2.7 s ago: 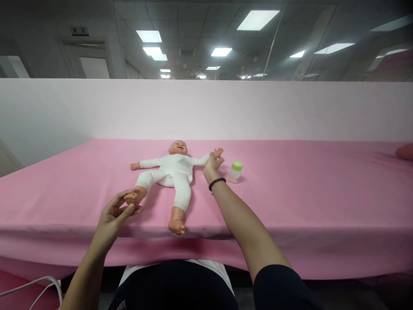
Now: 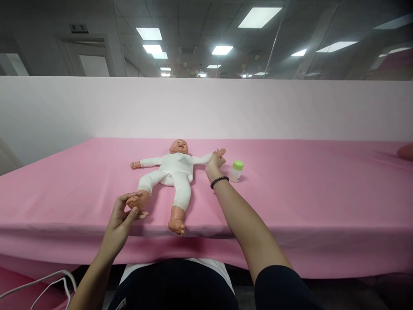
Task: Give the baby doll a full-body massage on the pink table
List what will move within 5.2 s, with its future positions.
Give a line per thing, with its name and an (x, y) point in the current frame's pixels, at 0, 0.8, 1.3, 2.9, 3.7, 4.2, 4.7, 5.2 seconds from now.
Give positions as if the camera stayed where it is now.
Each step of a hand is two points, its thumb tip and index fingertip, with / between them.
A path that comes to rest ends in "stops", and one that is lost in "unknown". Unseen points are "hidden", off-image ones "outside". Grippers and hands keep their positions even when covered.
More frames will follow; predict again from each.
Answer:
left hand: (139, 204)/(136, 196) (155, 186)/(152, 179) (146, 212)/(144, 203) (144, 204)/(139, 195) (150, 194)/(147, 184) (148, 226)/(150, 212) (145, 162)/(141, 159) (145, 165)/(136, 161)
right hand: (214, 150)/(217, 147) (193, 145)/(199, 139) (212, 148)/(214, 146) (211, 146)/(213, 145) (205, 147)/(211, 146) (213, 162)/(225, 161) (187, 166)/(192, 153) (174, 224)/(182, 201)

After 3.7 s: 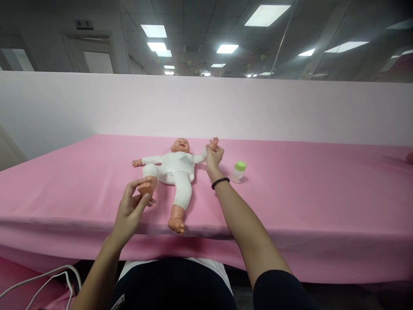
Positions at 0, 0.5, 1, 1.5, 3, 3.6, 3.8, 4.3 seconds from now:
left hand: (150, 193)/(148, 182) (147, 224)/(150, 211) (146, 160)/(142, 157) (146, 163)/(137, 159) (149, 152)/(147, 148) (163, 158)/(164, 151) (156, 155)/(153, 148) (153, 154)/(150, 148)
right hand: (207, 147)/(213, 146) (214, 162)/(227, 161) (188, 165)/(193, 152) (174, 223)/(181, 201) (196, 215)/(188, 207) (177, 181)/(174, 172) (187, 199)/(182, 187) (191, 205)/(182, 194)

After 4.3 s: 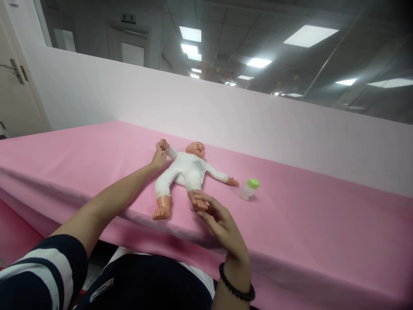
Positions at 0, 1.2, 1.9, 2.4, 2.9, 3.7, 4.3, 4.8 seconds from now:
left hand: (167, 150)/(165, 143) (164, 146)/(162, 145) (177, 160)/(181, 154) (162, 146)/(160, 146) (178, 162)/(183, 158) (164, 147)/(162, 146) (178, 159)/(182, 154) (159, 147)/(158, 145)
right hand: (199, 209)/(192, 196) (191, 220)/(186, 206) (180, 189)/(179, 177) (195, 228)/(187, 213) (182, 188)/(179, 175) (195, 222)/(187, 206) (182, 194)/(178, 181) (193, 226)/(184, 213)

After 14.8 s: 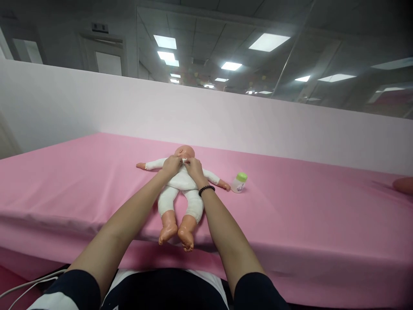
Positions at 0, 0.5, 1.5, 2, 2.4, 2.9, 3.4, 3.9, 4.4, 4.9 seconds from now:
left hand: (180, 163)/(182, 165) (181, 167)/(182, 168) (181, 174)/(180, 175) (180, 176)/(179, 176) (179, 179)/(178, 176) (180, 184)/(177, 180) (178, 186)/(177, 181) (180, 178)/(179, 178) (181, 176)/(180, 175) (183, 172)/(180, 172)

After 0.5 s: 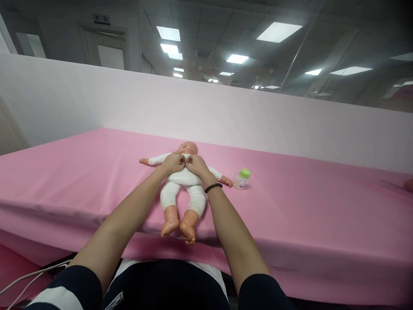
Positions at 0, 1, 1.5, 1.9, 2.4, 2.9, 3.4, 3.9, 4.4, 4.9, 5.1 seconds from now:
left hand: (183, 162)/(185, 163) (184, 169)/(183, 170) (182, 171)/(182, 171) (182, 174)/(180, 171) (182, 178)/(180, 175) (181, 180)/(180, 176) (182, 173)/(181, 173) (184, 171)/(182, 170) (185, 167)/(183, 168) (184, 162)/(183, 163) (183, 162)/(184, 163)

